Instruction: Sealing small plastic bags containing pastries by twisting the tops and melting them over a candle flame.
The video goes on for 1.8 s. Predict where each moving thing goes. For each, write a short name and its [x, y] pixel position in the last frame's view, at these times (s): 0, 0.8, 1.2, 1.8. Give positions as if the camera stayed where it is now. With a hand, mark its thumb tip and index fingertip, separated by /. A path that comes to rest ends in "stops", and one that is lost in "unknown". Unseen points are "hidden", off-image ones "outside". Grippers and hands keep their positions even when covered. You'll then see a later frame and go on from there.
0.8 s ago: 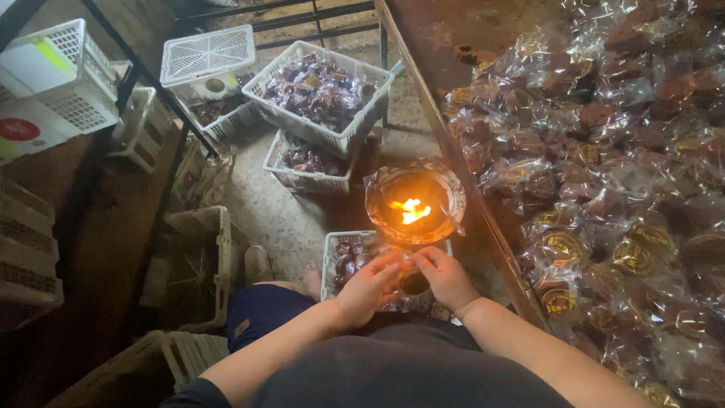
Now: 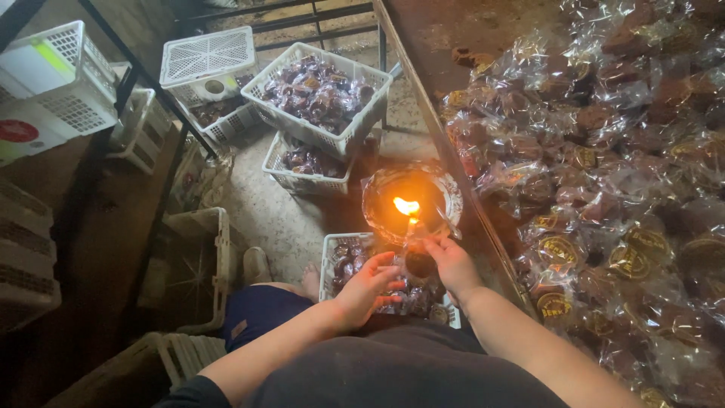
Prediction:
pastry in clear bag with gold label: [556, 250] [550, 229] [547, 217] [400, 291]
left hand: [397, 268]/[392, 254] [392, 286]/[391, 265] [395, 286]/[400, 274] [403, 278]/[399, 274]
right hand: [422, 237]/[429, 255] [503, 224]/[521, 222] [534, 214]/[539, 198] [401, 270]/[400, 269]

